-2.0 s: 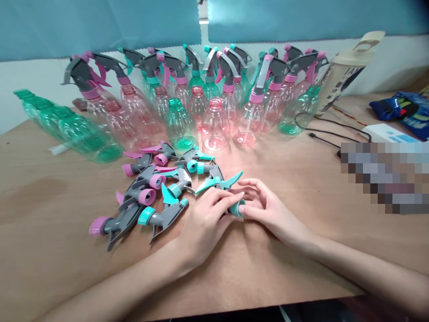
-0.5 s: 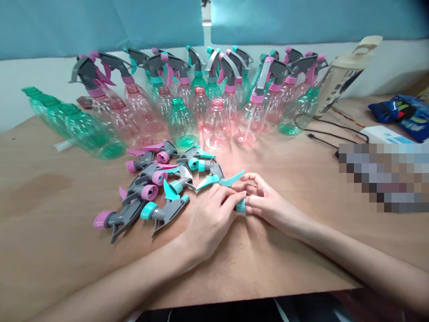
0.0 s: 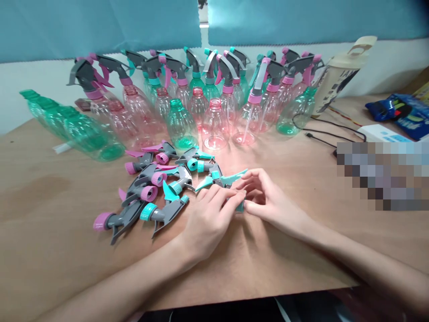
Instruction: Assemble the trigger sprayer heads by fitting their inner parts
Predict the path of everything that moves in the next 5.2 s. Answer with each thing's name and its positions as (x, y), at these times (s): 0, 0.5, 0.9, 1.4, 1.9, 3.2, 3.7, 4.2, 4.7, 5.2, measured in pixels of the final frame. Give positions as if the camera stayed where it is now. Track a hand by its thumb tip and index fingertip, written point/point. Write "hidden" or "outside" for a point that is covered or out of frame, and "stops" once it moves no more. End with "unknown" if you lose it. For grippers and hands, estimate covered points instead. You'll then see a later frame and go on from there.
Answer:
teal and grey sprayer head: (229, 189) (225, 186) (225, 187) (234, 200) (237, 202) (235, 202) (236, 199) (240, 202) (233, 200) (233, 198)
small white washer: hidden hidden (244, 185) (243, 209) (244, 209) (243, 210) (240, 209) (244, 212) stops
left hand: (237, 204)/(243, 197) (233, 203)/(238, 194) (231, 201)/(234, 191) (243, 216)/(245, 204) (241, 218)/(247, 205) (239, 218)/(246, 206) (238, 214)/(242, 210) (238, 217)/(246, 213) (241, 216)/(250, 204) (238, 220)/(247, 206)
right hand: (242, 203)/(243, 188) (241, 202)/(252, 210) (246, 184)/(246, 194) (245, 213)/(249, 212) (245, 208)/(258, 214) (253, 209)/(253, 207) (246, 205)/(244, 207) (258, 211)/(239, 209) (252, 210)/(245, 196) (254, 222)/(248, 208)

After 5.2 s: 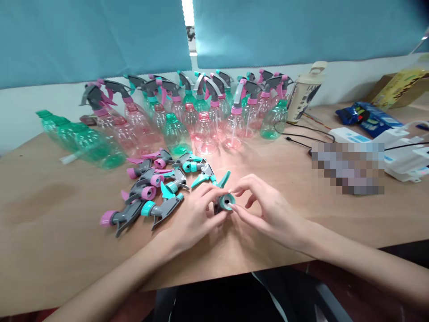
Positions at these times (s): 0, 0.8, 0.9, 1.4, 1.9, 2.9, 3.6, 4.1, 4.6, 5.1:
teal and grey sprayer head: (223, 196) (205, 206) (207, 205) (201, 192) (216, 196) (216, 196) (216, 196) (216, 196) hidden hidden
pink and grey sprayer head: (125, 215) (125, 215) (125, 215) (127, 221) (81, 220) (219, 181) (208, 182) (210, 183) (211, 182) (214, 186)
small white washer: hidden hidden hidden hidden (62, 222) (227, 183) (215, 183) (218, 186) (218, 187) (222, 191)
left hand: (225, 210)/(231, 197) (167, 243)/(178, 232) (144, 248)/(158, 232) (113, 234)/(119, 217) (78, 230)/(78, 211) (228, 192)/(231, 173) (215, 186)/(216, 176) (217, 190)/(219, 178) (218, 190)/(221, 178) (220, 193)/(224, 182)
right hand: (235, 208)/(229, 197) (196, 238)/(189, 219) (196, 230)/(190, 213) (183, 211)/(181, 185) (185, 209)/(185, 184) (220, 199)/(214, 176) (222, 203)/(220, 181) (223, 207)/(218, 182) (223, 210)/(218, 182) (223, 212)/(222, 188)

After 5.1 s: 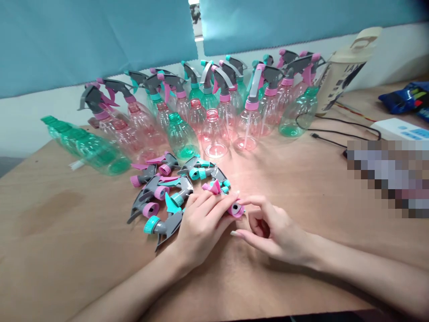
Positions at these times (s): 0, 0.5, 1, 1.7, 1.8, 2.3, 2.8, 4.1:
small white washer: (237, 208) (241, 214) (241, 216) (239, 210) (241, 212) (245, 208) (250, 199) (240, 212)
left hand: (235, 211)/(239, 197) (239, 215)/(241, 202) (240, 215)/(242, 203) (231, 208)/(236, 195) (232, 209)/(237, 198) (232, 207)/(235, 196) (232, 207)/(236, 193) (242, 217)/(242, 201)
right hand: (239, 235)/(237, 206) (241, 231)/(238, 211) (242, 226)/(240, 215) (240, 229)/(246, 219) (241, 221)/(245, 220) (241, 211)/(243, 219) (249, 200)/(251, 209) (250, 220)/(244, 212)

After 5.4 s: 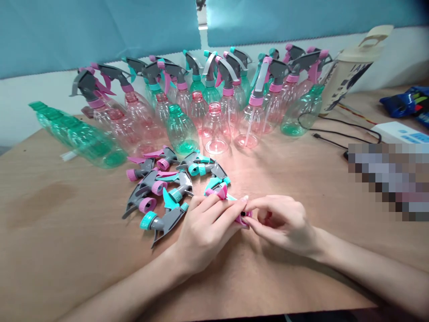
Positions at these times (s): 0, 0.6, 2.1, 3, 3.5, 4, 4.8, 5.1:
teal and grey sprayer head: (214, 185) (214, 185) (214, 185) (214, 185) (214, 185) (206, 218) (196, 217) (168, 217)
pink and grey sprayer head: (233, 207) (228, 202) (245, 204) (304, 157) stops
teal and grey sprayer head: (164, 220) (164, 220) (164, 220) (164, 220) (164, 220) (163, 226) (134, 235) (184, 223)
small white washer: (244, 216) (238, 209) (253, 209) (304, 159) stops
small white washer: hidden hidden hidden hidden hidden hidden (127, 237) (184, 223)
left hand: (247, 219)/(246, 204) (239, 213)/(242, 198) (238, 220)/(246, 194) (228, 212)/(239, 211) (146, 223)/(150, 213) (155, 238)/(148, 220) (141, 245)/(135, 219) (186, 225)/(183, 211)
right hand: (247, 219)/(245, 213) (248, 215)/(242, 209) (250, 220)/(250, 202) (290, 161)/(295, 155) (235, 203)/(233, 204) (204, 230)/(207, 217) (198, 247)/(193, 214) (220, 218)/(211, 201)

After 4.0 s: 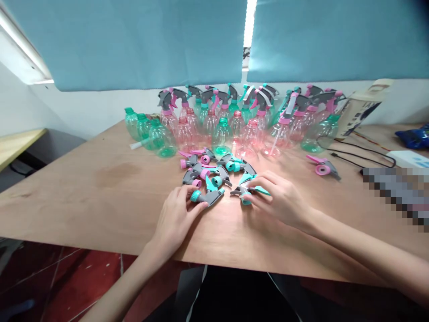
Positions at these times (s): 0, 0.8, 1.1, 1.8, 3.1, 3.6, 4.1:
teal and grey sprayer head: (247, 191) (236, 191) (217, 187) stops
teal and grey sprayer head: (210, 196) (202, 189) (238, 184) (260, 179) (274, 184) (272, 186) (266, 189)
small white washer: hidden (196, 190) (239, 183) (260, 181) (276, 187) (276, 190) hidden
left hand: (205, 202)/(198, 191) (207, 195)/(200, 182) (238, 186)/(240, 174) (261, 185)/(266, 176) (247, 191)/(251, 184) (274, 195)/(280, 183) (268, 202)/(275, 191)
right hand: (245, 198)/(246, 191) (238, 212)/(234, 191) (258, 191)/(251, 180) (274, 194)/(272, 183) (273, 194)/(272, 186) (275, 200)/(276, 187) (277, 198)/(277, 195)

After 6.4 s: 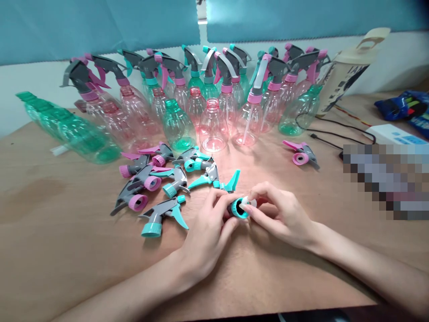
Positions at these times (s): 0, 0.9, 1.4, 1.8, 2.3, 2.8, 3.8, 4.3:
teal and grey sprayer head: (235, 202) (240, 205) (242, 205) (242, 206) (242, 206) (242, 206) (239, 204) (244, 209)
small white washer: (245, 202) (249, 211) (249, 209) (249, 212) (247, 213) (246, 213) (244, 212) (249, 218)
left hand: (233, 216)/(246, 198) (237, 220)/(251, 205) (236, 222)/(250, 206) (238, 222)/(252, 206) (240, 222)/(252, 204) (239, 222)/(251, 209) (233, 218)/(249, 204) (244, 224)/(256, 208)
right hand: (247, 207)/(250, 205) (251, 209)/(254, 222) (247, 213)/(244, 200) (256, 202)/(258, 186) (259, 214)/(260, 201) (261, 219)/(255, 206) (252, 218)/(244, 203) (264, 217)/(253, 209)

